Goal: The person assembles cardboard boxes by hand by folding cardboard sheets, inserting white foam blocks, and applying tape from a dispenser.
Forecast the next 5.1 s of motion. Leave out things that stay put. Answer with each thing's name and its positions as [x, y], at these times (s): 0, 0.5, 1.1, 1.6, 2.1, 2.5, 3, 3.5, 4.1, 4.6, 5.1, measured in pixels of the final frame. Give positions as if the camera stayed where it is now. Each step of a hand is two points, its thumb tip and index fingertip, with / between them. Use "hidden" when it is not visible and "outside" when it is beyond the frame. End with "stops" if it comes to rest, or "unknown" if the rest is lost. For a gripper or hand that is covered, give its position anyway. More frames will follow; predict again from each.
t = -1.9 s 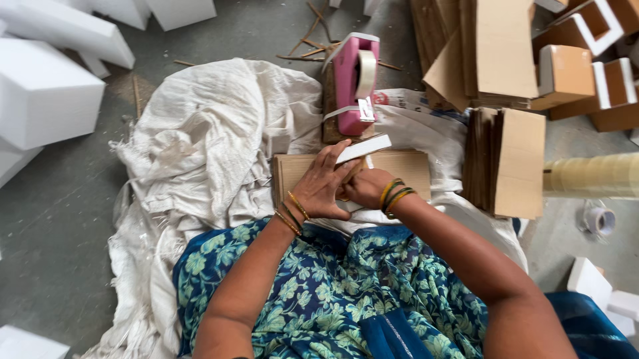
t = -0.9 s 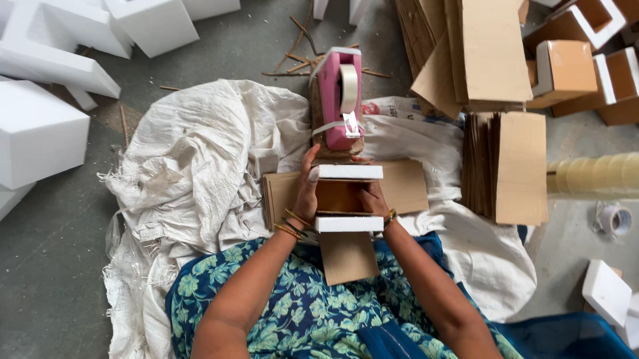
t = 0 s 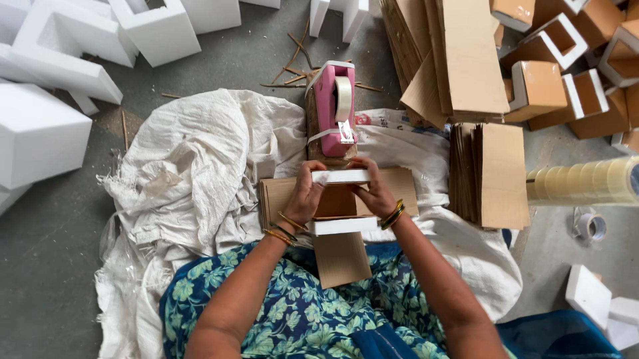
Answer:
left hand: [324, 179]/[322, 167] [334, 191]/[325, 166] [337, 193]/[339, 166] [323, 194]/[319, 153] [311, 195]/[312, 176] [319, 192]/[318, 159] [348, 190]/[339, 168] [338, 188]/[340, 165] [336, 186]/[337, 163] [336, 190]/[339, 166] [341, 194]/[342, 171]
right hand: [350, 188]/[354, 160] [349, 189]/[345, 158] [347, 191]/[346, 162] [345, 183]/[349, 170] [349, 184]/[348, 173] [351, 180]/[350, 169] [351, 184]/[349, 172] [360, 125]/[358, 127] [350, 185]/[352, 190] [345, 183]/[351, 161] [355, 148]/[349, 148]

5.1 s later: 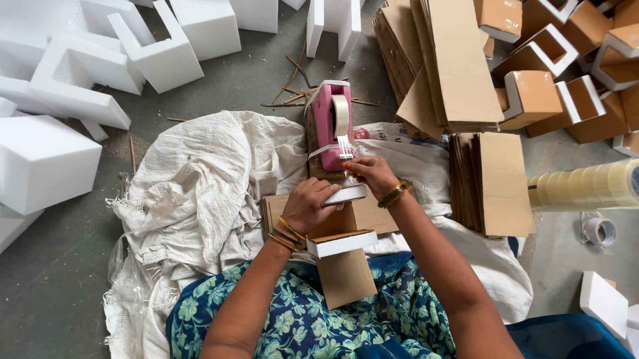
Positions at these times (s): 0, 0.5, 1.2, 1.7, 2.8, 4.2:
white U-shaped foam block with cardboard lining: [341, 218] [341, 222] [353, 215] [361, 213] stops
brown cardboard wrapping sheet: [344, 277] [341, 280] [344, 274] [361, 273] stops
left hand: [340, 209]/[339, 187] [340, 209]/[342, 188] [336, 203]/[332, 175] [338, 202]/[333, 184] [341, 198]/[336, 189] [334, 162]/[331, 165]
right hand: [352, 163]/[347, 164] [346, 189]/[346, 187] [364, 204]/[357, 190] [365, 210]/[367, 169] [356, 197]/[353, 176] [361, 201]/[359, 181]

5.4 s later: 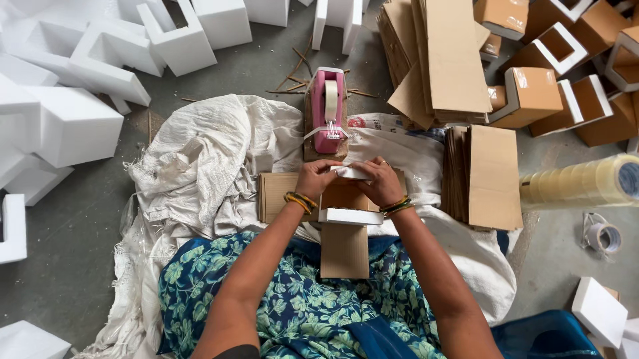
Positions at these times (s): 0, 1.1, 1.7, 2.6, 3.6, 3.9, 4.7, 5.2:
white U-shaped foam block with cardboard lining: [350, 195] [345, 216] [354, 205] [363, 207] [335, 188] [331, 182] [327, 181] [334, 188]
brown cardboard wrapping sheet: [344, 249] [332, 225] [306, 200] [373, 167] [335, 177] [332, 172] [330, 170] [337, 176]
left hand: [335, 175]/[336, 167] [354, 185]/[343, 175] [318, 167]/[333, 173] [344, 182]/[346, 151] [323, 153]/[321, 151] [322, 161]/[324, 141] [326, 169]/[327, 150] [324, 170]/[327, 152]
right hand: [354, 185]/[351, 165] [356, 197]/[343, 151] [385, 190]/[385, 171] [383, 168]/[398, 138] [342, 182]/[340, 171] [340, 174]/[338, 163] [359, 173]/[362, 174] [352, 179]/[355, 179]

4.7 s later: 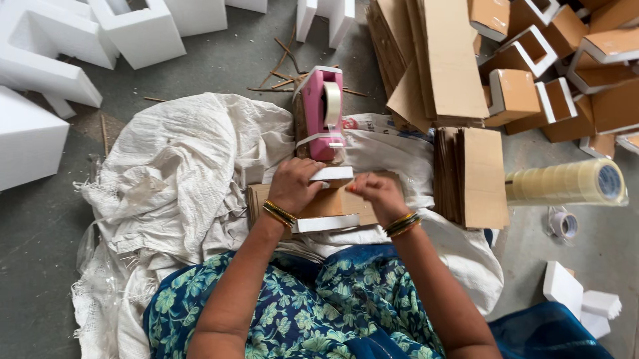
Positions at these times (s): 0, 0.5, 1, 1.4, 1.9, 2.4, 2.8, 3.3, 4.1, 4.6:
white U-shaped foam block with cardboard lining: [326, 199] [329, 201] [327, 207] [329, 210] [330, 204] [331, 213] [343, 207] [351, 206] [347, 208] [346, 209]
brown cardboard wrapping sheet: [329, 186] [332, 187] [335, 172] [331, 197] [333, 190] [331, 199] [347, 193] [352, 239] stops
left hand: [325, 186]/[325, 165] [322, 187]/[326, 167] [324, 195]/[326, 177] [327, 191]/[326, 173] [327, 191]/[327, 173] [321, 192]/[325, 165] [334, 193]/[336, 173] [312, 136]/[310, 135] [332, 205]/[308, 176] [312, 192]/[292, 165]
right hand: [358, 187]/[362, 188] [345, 187]/[347, 185] [358, 159]/[345, 159] [340, 166]/[338, 167] [352, 194]/[343, 172] [346, 198]/[341, 191] [355, 202]/[366, 153] [348, 189]/[341, 172] stops

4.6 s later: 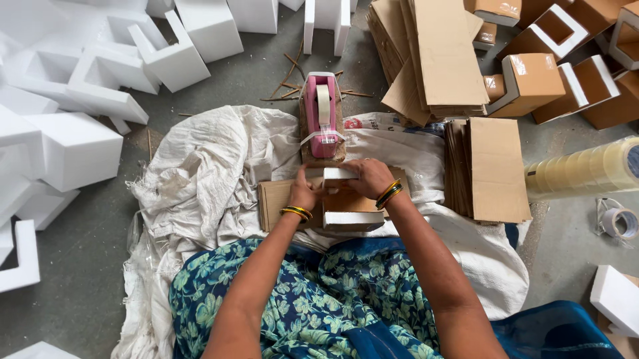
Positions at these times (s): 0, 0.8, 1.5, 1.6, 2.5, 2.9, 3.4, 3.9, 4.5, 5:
white U-shaped foam block with cardboard lining: [349, 197] [348, 193] [350, 196] [350, 198] [348, 185] [346, 181] [341, 176] stops
brown cardboard wrapping sheet: [352, 227] [352, 222] [354, 226] [354, 227] [351, 170] [345, 171] [342, 166] [344, 169] [347, 172] [343, 166]
left hand: [324, 187]/[306, 163] [333, 161]/[333, 162] [326, 171]/[320, 159] [324, 183]/[321, 160] [321, 176]/[321, 166] [316, 170]/[306, 144] [335, 185]/[316, 153] [334, 186]/[316, 152] [334, 183]/[316, 149] [333, 180]/[316, 150]
right hand: [348, 181]/[340, 164] [346, 183]/[335, 164] [349, 184]/[348, 167] [347, 186]/[347, 170] [359, 176]/[364, 159] [354, 204]/[374, 189] [377, 173]/[381, 146] [356, 166]/[357, 149] [337, 117]/[340, 123] [351, 174]/[350, 179]

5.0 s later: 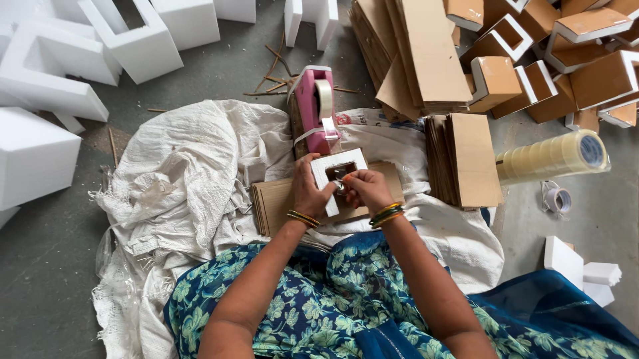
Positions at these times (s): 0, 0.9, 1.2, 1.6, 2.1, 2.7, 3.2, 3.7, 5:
white U-shaped foam block with cardboard lining: [339, 177] [343, 179] [344, 179] [338, 180] [337, 181] [341, 186] [350, 204] [363, 231] [351, 182]
brown cardboard wrapping sheet: [343, 170] [346, 174] [347, 174] [342, 176] [343, 177] [349, 184] [350, 197] [353, 203] [355, 176]
left hand: [332, 184]/[315, 154] [339, 169]/[330, 159] [336, 170]/[328, 159] [334, 168]/[326, 158] [328, 171]/[321, 159] [326, 179]/[322, 169] [332, 191]/[327, 175] [348, 222]/[352, 218] [327, 175]/[327, 164]
right hand: [347, 177]/[345, 182] [354, 192]/[349, 181] [349, 194]/[343, 189] [321, 189]/[318, 179] [318, 193]/[315, 186] [324, 144]/[328, 151] [338, 177]/[339, 158] [355, 211]/[352, 180] [343, 180]/[335, 185]

